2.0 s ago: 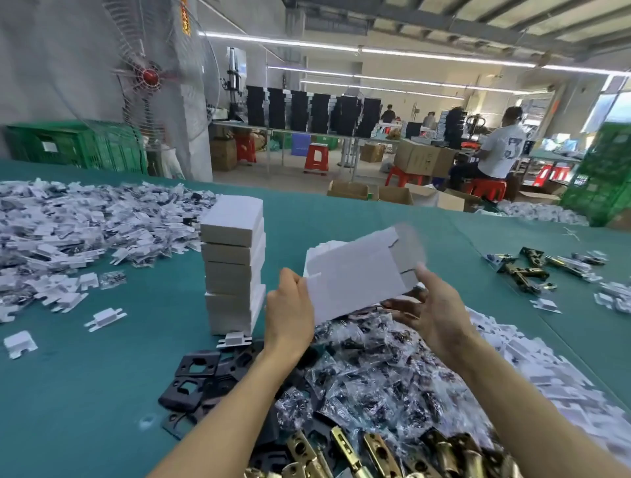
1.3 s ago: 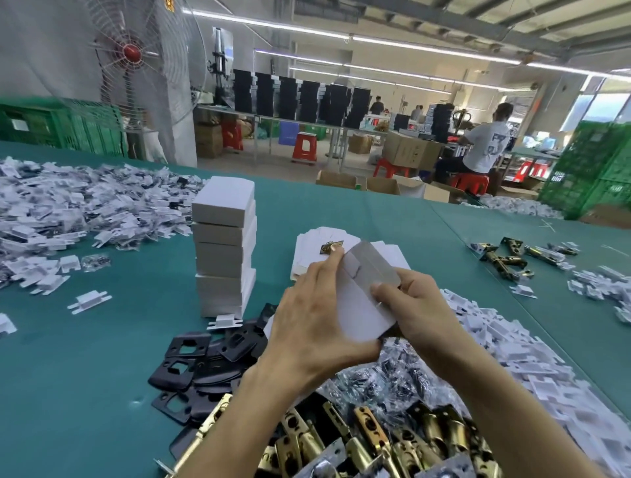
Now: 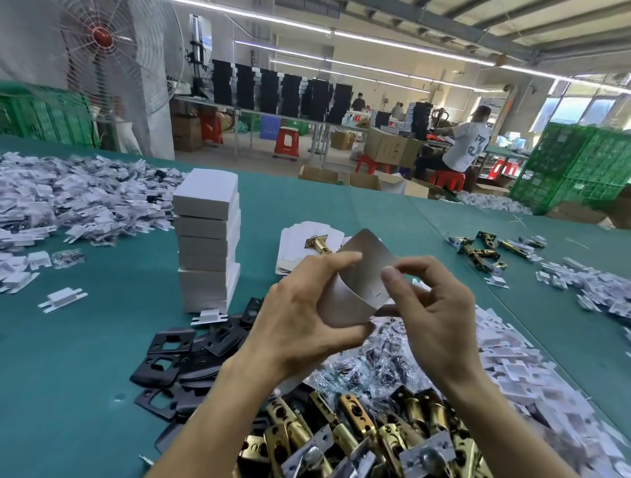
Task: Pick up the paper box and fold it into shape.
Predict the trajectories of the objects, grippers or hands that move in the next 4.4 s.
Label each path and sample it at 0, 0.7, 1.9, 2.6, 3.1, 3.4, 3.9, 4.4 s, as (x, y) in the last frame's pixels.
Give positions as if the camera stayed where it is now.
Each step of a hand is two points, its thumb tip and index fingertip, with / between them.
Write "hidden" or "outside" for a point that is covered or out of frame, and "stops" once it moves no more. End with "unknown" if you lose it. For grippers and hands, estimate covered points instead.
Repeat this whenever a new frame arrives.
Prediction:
white paper box: (353, 288) (355, 297) (361, 313) (350, 314) (341, 315) (337, 321) (344, 353) (358, 335)
left hand: (373, 327)/(361, 251) (368, 340)/(343, 289) (374, 351)/(370, 259) (372, 336)/(360, 270) (376, 318)/(358, 272) (373, 316)/(356, 279) (373, 300)/(363, 269) (374, 284)/(365, 253)
right hand: (384, 270)/(385, 272) (366, 316)/(363, 282) (375, 300)/(378, 297) (394, 301)/(367, 278) (375, 290)/(365, 273) (356, 309)/(359, 293) (389, 293)/(369, 276) (393, 297)/(387, 273)

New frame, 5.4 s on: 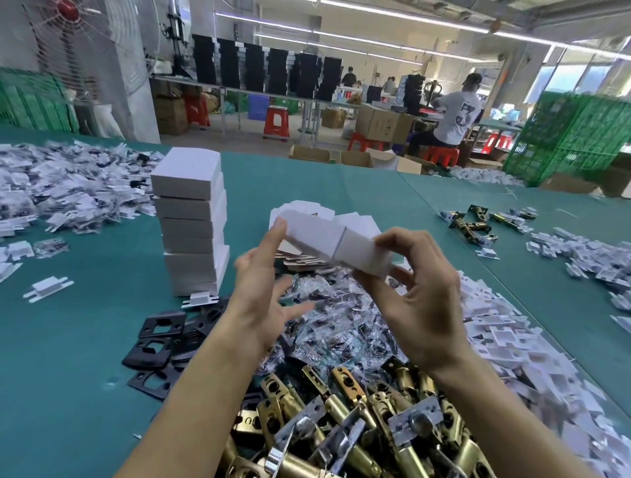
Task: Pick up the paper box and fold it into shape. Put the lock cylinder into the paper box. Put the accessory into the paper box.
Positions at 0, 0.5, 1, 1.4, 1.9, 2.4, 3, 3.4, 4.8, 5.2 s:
white paper box: (333, 243) (274, 248) (265, 221) (277, 216) (290, 217) (286, 234) (312, 269) (297, 254) (328, 248) (337, 253)
brass lock latch: hidden hidden hidden hidden hidden (354, 233) (330, 214) hidden hidden hidden
small white plastic piece: hidden hidden hidden hidden hidden hidden hidden hidden (451, 258) (369, 211)
left hand: (284, 219)/(280, 244) (316, 241)/(284, 226) (319, 242)/(255, 211) (319, 238)/(272, 210) (326, 257)/(271, 210) (324, 263)/(285, 218) (340, 304)/(326, 243) (324, 276)/(319, 238) (348, 290)/(343, 268) (354, 298)/(355, 275)
right hand: (355, 275)/(370, 242) (336, 316)/(337, 307) (310, 379)/(295, 364) (296, 355)/(295, 340) (263, 377)/(272, 345) (371, 216)/(386, 190) (329, 222)/(335, 201) (375, 223)/(362, 217) (439, 251)/(436, 224) (362, 220)/(366, 182)

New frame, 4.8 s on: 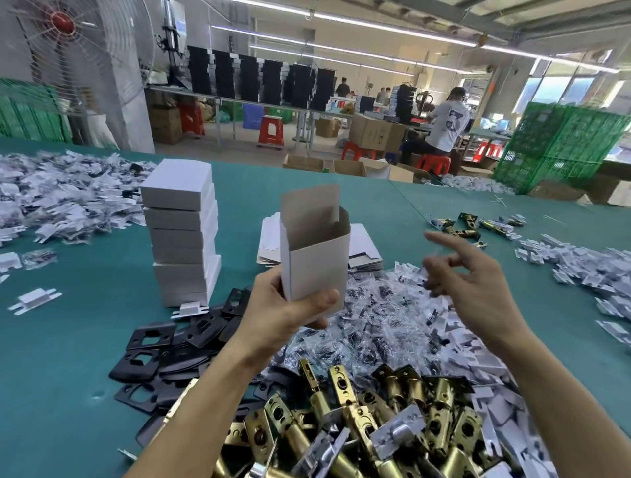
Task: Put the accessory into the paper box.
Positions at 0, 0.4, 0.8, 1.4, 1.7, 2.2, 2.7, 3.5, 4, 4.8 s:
white paper box: (315, 258) (325, 263) (324, 262) (253, 206) (236, 201) (235, 202) (286, 239) (290, 263) (279, 243) (285, 246)
small white plastic piece: (437, 266) (351, 223) (346, 228) hidden hidden hidden hidden hidden hidden hidden
black strike plate: hidden hidden hidden hidden hidden (247, 314) (353, 209) (290, 238) hidden hidden
left hand: (335, 299)/(330, 277) (341, 307)/(342, 284) (341, 300)/(340, 279) (280, 237)/(260, 230) (259, 231)/(245, 232) (260, 236)/(244, 227) (300, 278)/(290, 258) (311, 294)/(302, 273) (296, 273)/(290, 256) (300, 270)/(291, 247)
right hand: (425, 259)/(422, 233) (345, 231)/(349, 195) (343, 237)/(337, 223) (317, 294)/(319, 287) (248, 330)/(251, 319) (257, 308)/(250, 311) (364, 206)/(371, 183) (295, 230)/(283, 221) (358, 314)/(349, 308) (342, 324)/(355, 316)

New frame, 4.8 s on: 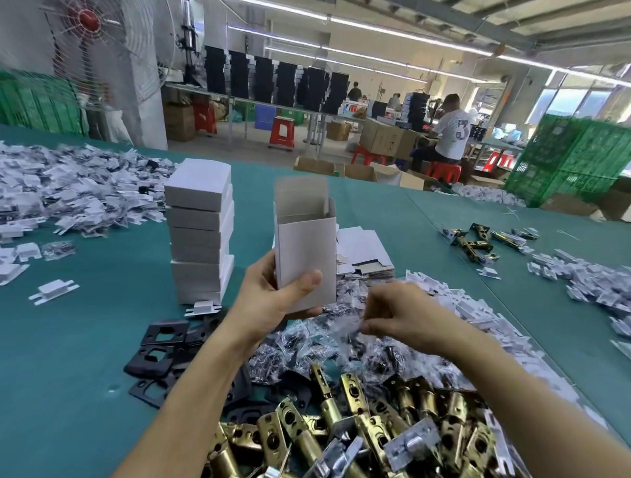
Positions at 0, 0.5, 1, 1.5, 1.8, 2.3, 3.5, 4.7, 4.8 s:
white paper box: (305, 251) (314, 255) (328, 269) (332, 265) (342, 277) (344, 320) (345, 332) stops
small clear bag of screws: (347, 326) (382, 232) (339, 240) hidden hidden hidden hidden hidden hidden
left hand: (319, 276)/(310, 252) (330, 310)/(322, 283) (344, 321)/(333, 292) (345, 311)/(341, 278) (353, 314)/(350, 285) (346, 314)/(332, 279) (344, 325)/(341, 304) (334, 299)/(340, 296) (336, 302)/(339, 299)
right hand: (356, 331)/(369, 324) (402, 223)/(391, 209) (343, 224)/(326, 216) (346, 235)/(337, 219) (371, 268)/(368, 226) (363, 313)/(352, 301) (362, 311)/(360, 295) (365, 313)/(355, 306) (367, 315)/(355, 305)

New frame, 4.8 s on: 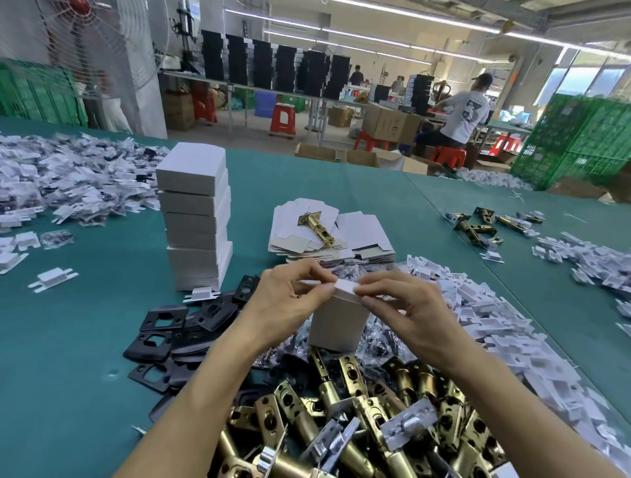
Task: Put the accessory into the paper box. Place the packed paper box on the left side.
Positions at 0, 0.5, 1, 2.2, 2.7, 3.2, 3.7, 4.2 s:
white paper box: (339, 316) (342, 315) (375, 296) (244, 241) (249, 245) (245, 253) stops
brass lock latch: (317, 228) (317, 228) (317, 228) (317, 228) (317, 228) (317, 228) (312, 220) (344, 210)
left hand: (333, 285)/(336, 282) (333, 280)/(337, 276) (290, 281)/(280, 268) (253, 244)/(258, 254) (251, 256)/(260, 269) (256, 257)/(260, 269) (304, 252)/(301, 237) (277, 230)/(282, 235)
right hand: (365, 298)/(352, 288) (362, 304)/(358, 292) (402, 287)/(401, 267) (298, 260)/(294, 252) (316, 268)/(309, 265) (316, 266)/(309, 265) (320, 239)/(309, 232) (349, 228)/(340, 217)

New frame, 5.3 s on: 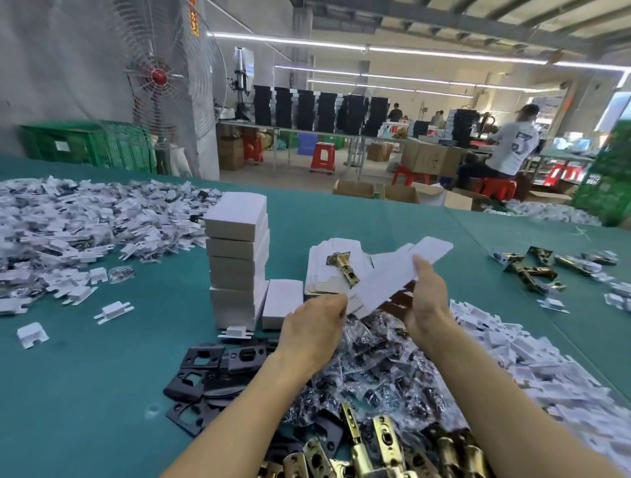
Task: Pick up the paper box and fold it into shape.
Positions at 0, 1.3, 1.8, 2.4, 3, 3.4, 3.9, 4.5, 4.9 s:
white paper box: (396, 276) (314, 333) (316, 338) (345, 341) (358, 336) (358, 350) (363, 325) (360, 314) (360, 319)
left hand: (344, 310)/(341, 313) (334, 310)/(365, 291) (320, 299)/(370, 315) (337, 286)/(354, 292) (369, 312)/(360, 292) (365, 310)/(356, 310) (403, 344)/(362, 275) (384, 343)/(354, 280) (386, 345)/(353, 264)
right hand: (408, 256)/(389, 265) (342, 320)/(355, 309) (355, 304)/(360, 264) (384, 301)/(373, 283) (383, 316)/(380, 303) (378, 310)/(385, 265) (380, 299)/(381, 287) (375, 299)/(376, 287) (371, 300)/(365, 290)

